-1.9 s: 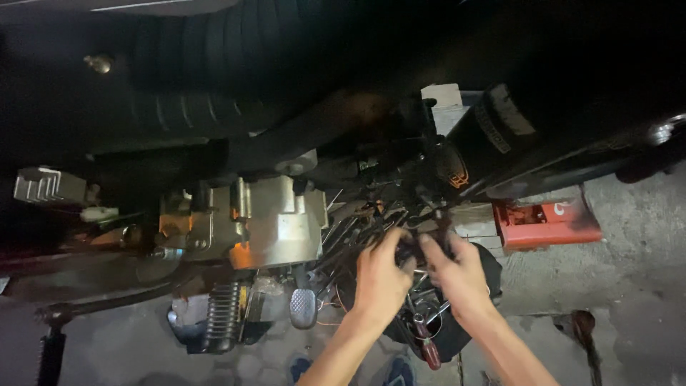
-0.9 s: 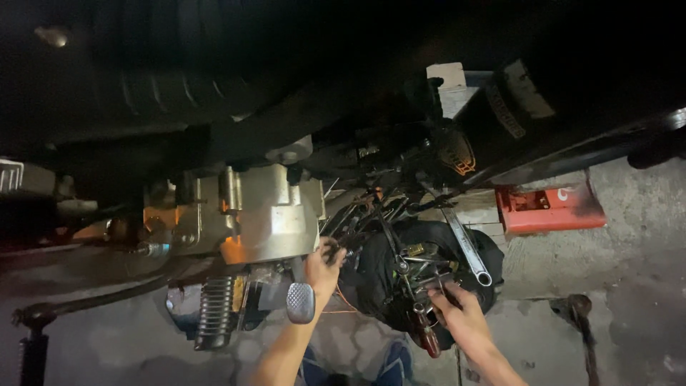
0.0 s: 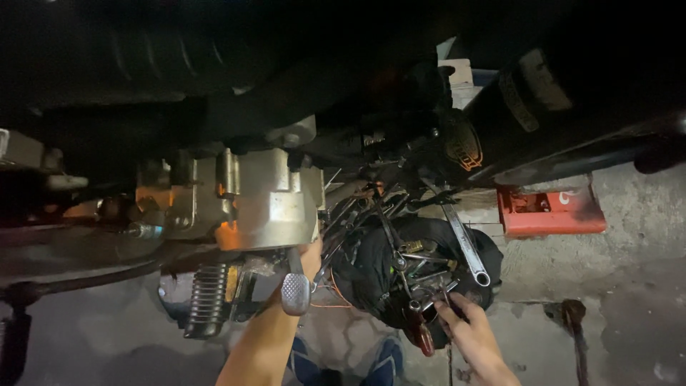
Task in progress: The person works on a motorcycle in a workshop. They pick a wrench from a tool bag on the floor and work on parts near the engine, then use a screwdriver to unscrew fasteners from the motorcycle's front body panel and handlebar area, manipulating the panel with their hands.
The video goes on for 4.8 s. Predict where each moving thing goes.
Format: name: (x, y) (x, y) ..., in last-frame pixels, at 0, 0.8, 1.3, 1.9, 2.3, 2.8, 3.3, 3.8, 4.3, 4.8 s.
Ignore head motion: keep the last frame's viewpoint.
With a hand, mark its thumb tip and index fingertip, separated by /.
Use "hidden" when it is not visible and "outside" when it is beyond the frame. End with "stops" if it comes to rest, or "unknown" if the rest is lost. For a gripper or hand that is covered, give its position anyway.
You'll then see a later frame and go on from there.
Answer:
small metal wrench: (446, 297) (448, 299) (420, 271) hidden hidden hidden hidden hidden hidden hidden
left hand: (298, 235)/(301, 224) (326, 247)/(320, 244) (394, 284)/(397, 267) (419, 110)/(422, 111) (417, 124)/(420, 123) (417, 124)/(420, 124) (412, 118)/(409, 119) (408, 121)/(406, 118) (397, 130)/(416, 113) (389, 134)/(415, 101)
right hand: (440, 304)/(438, 301) (440, 310)/(438, 301) (438, 283)/(437, 267) (452, 166)/(457, 131) (474, 145)/(476, 139) (520, 207)/(496, 177) (461, 147)/(457, 138) (425, 138)/(465, 121) (423, 143)/(441, 129) (421, 138)/(427, 133)

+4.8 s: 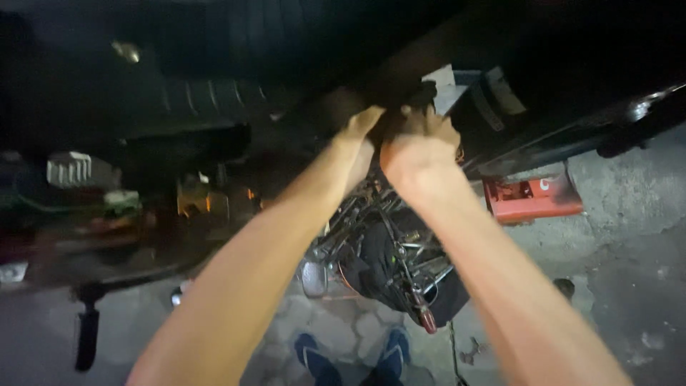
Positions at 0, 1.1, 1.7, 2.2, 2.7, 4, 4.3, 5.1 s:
black spark plug cable with cap: hidden hidden hidden hidden (295, 228) (237, 238) (265, 244) (259, 252)
left hand: (369, 146)/(389, 116) (396, 134)/(393, 134) (363, 236)/(362, 229) (350, 217)/(348, 186) (323, 284)/(335, 253) (234, 322)/(228, 294) (282, 301)/(271, 287) outside
right hand: (396, 147)/(401, 143) (399, 146)/(405, 136) (426, 275)/(433, 277) (396, 286)/(397, 289) (376, 269)/(380, 262) (369, 272)/(367, 250) (405, 310)/(405, 300) (444, 211)/(456, 196)

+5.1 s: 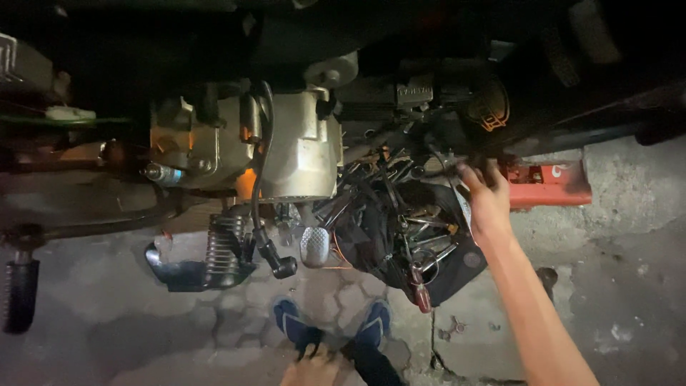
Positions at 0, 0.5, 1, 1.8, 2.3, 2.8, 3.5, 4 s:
left hand: (339, 366)/(331, 352) (298, 258)/(291, 241) (328, 257)/(313, 230) (357, 275)/(354, 265) (293, 109)/(247, 64) (279, 45)/(260, 42) (208, 328)/(210, 326) (230, 251)/(228, 244)
right hand: (468, 169)/(482, 154) (538, 159)/(542, 148) (501, 165)/(519, 147) (392, 264)/(389, 249) (394, 271)/(395, 258) (397, 272)/(399, 258) (427, 259)/(441, 236) (413, 265)/(435, 244)

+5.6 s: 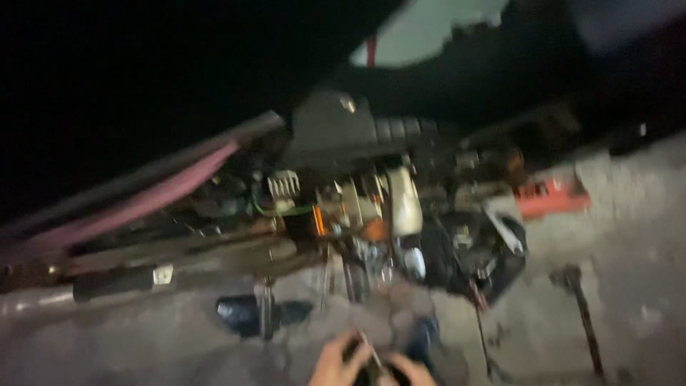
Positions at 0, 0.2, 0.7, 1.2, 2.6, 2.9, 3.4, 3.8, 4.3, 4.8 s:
yellow-handled screwdriver: (375, 362) (382, 370) (446, 314) (482, 55) (384, 45) (388, 10) (377, 36) (370, 54) (375, 21) (402, 26)
left hand: (366, 354)/(360, 340) (352, 339)/(346, 342) (382, 337)/(377, 317) (357, 148)/(354, 143) (315, 160)/(316, 146) (327, 161)/(337, 143) (342, 174)/(336, 172) (343, 171)/(332, 157) (326, 179)/(321, 166) (334, 171)/(341, 150)

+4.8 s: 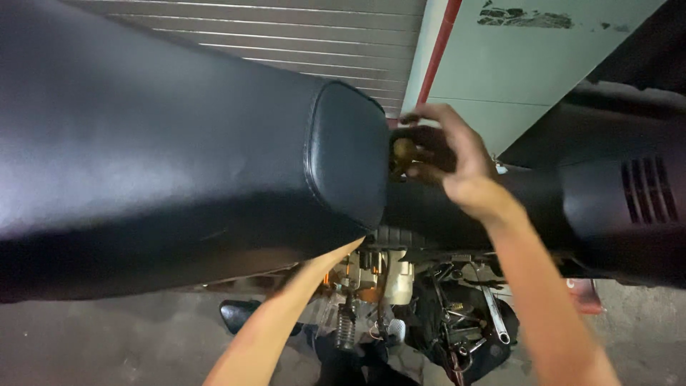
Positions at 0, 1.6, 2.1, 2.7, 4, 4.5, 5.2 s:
yellow-handled screwdriver: (401, 153) (411, 139) (421, 152) (413, 136) (423, 140) (417, 142) (408, 135)
left hand: (344, 212)/(354, 196) (379, 207)/(374, 189) (375, 204)/(370, 189) (357, 214)/(350, 200) (358, 217)/(351, 210) (361, 213)/(355, 196) (365, 216)/(358, 201)
right hand: (423, 173)/(404, 124) (420, 191)/(412, 146) (402, 194)/(399, 169) (422, 200)/(426, 194) (424, 200)/(419, 184) (414, 200)/(412, 181) (400, 194)/(399, 182)

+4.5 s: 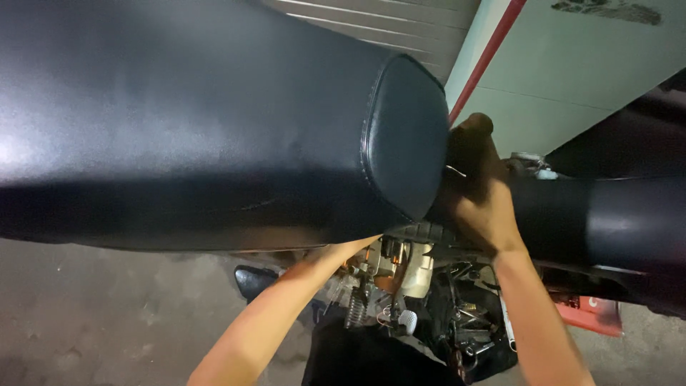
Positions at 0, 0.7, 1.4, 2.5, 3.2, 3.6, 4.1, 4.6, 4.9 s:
yellow-handled screwdriver: (469, 136) (463, 128) (464, 143) (467, 126) (473, 128) (468, 150) (510, 123) (561, 261) (572, 287)
left hand: (395, 202)/(391, 183) (397, 205)/(392, 189) (404, 215)/(399, 200) (397, 200)/(392, 190) (388, 200)/(386, 203) (386, 207)/(386, 200) (378, 208)/(376, 201) (259, 358)/(265, 346) (288, 326)/(293, 324)
right hand: (454, 197)/(455, 177) (441, 190)/(442, 177) (436, 202)/(439, 183) (445, 185)/(446, 161) (443, 185)/(444, 163) (436, 186)/(436, 161) (462, 171)/(471, 137) (479, 270)/(497, 246) (487, 291)/(509, 263)

